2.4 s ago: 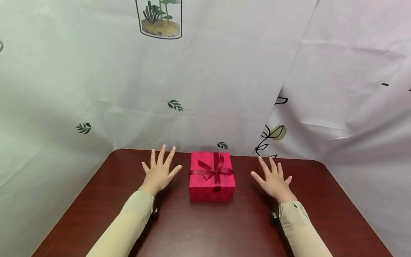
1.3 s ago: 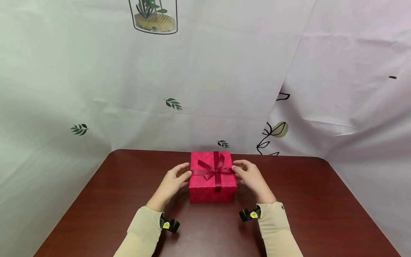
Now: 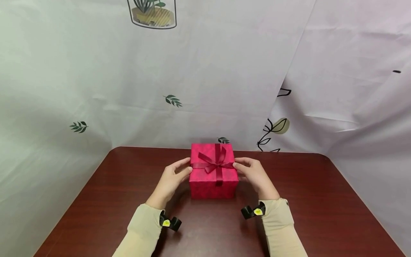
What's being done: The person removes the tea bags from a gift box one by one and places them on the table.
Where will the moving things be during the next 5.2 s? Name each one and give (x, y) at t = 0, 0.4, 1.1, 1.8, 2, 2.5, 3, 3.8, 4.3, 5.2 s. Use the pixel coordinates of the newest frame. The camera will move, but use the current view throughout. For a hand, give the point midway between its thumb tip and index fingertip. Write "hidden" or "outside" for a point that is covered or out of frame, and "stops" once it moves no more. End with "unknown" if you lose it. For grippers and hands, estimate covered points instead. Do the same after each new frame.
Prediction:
red gift box lid with ribbon bow: (213, 164) (213, 160) (197, 153) (164, 157) (157, 158) (154, 168) (158, 172) stops
left hand: (188, 165) (187, 162) (168, 152) (137, 150) (130, 151) (128, 163) (134, 170) (137, 172) (135, 167) (159, 156)
right hand: (232, 163) (233, 158) (220, 157) (181, 169) (172, 172) (166, 179) (171, 179) (172, 179) (165, 179) (208, 160)

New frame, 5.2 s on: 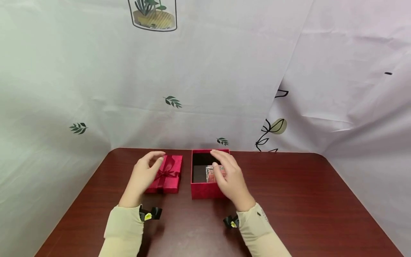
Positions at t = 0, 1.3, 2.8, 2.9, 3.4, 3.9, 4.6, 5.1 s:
red and black tea bag: (212, 177) (212, 177) (223, 176) (223, 176) (221, 173) (215, 169) (219, 178) (223, 198)
left hand: (159, 157) (208, 168) (213, 174) (213, 174) (212, 167) (204, 158) (203, 166) (209, 185)
right hand: (209, 160) (226, 160) stops

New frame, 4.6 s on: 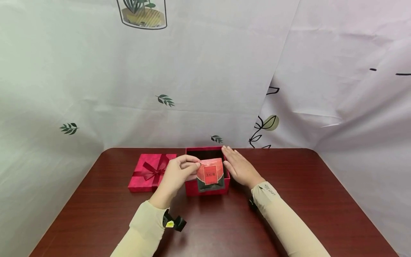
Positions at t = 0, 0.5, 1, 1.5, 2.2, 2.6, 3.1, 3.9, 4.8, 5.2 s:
red and black tea bag: (211, 175) (216, 195) (221, 207) (229, 213) (234, 217) stops
tea bag with orange label: (209, 160) (209, 160) (209, 160) (209, 160) (209, 160) (209, 160) (209, 160) (209, 160) (209, 160) (213, 172)
left hand: (196, 164) (203, 183) (210, 197) (217, 205) (221, 211) (222, 210) (219, 203) (205, 166) (204, 163) (204, 168)

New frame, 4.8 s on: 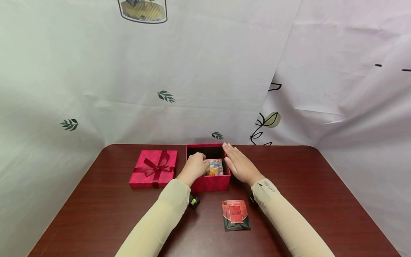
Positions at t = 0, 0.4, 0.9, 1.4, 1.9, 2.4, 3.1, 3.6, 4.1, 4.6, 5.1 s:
tea bag with orange label: (214, 168) (214, 169) (215, 169) (214, 169) (214, 168) (210, 164) (210, 163) (208, 180) (211, 195) (211, 210) (211, 213)
left hand: (204, 160) (205, 165) (205, 169) (204, 165) (205, 161) (200, 157) (196, 155) (194, 171) (198, 187) (200, 200) (198, 205)

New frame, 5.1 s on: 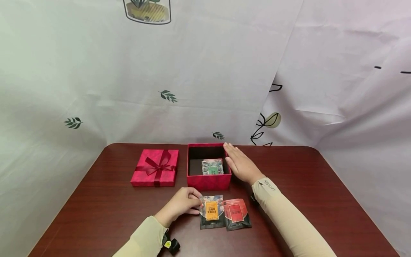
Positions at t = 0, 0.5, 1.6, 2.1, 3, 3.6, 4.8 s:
left hand: (200, 203) (199, 206) (202, 197) (202, 174) (204, 159) (207, 164) (206, 163)

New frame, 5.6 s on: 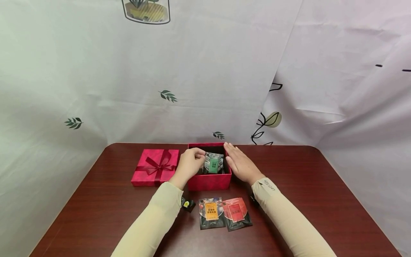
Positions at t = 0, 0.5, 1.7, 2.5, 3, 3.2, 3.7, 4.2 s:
tea bag with green label: (214, 163) (208, 159) (191, 190) (184, 203) (185, 204) stops
left hand: (202, 157) (194, 152) (176, 181) (170, 195) (170, 198) (171, 199) (173, 198) (172, 191)

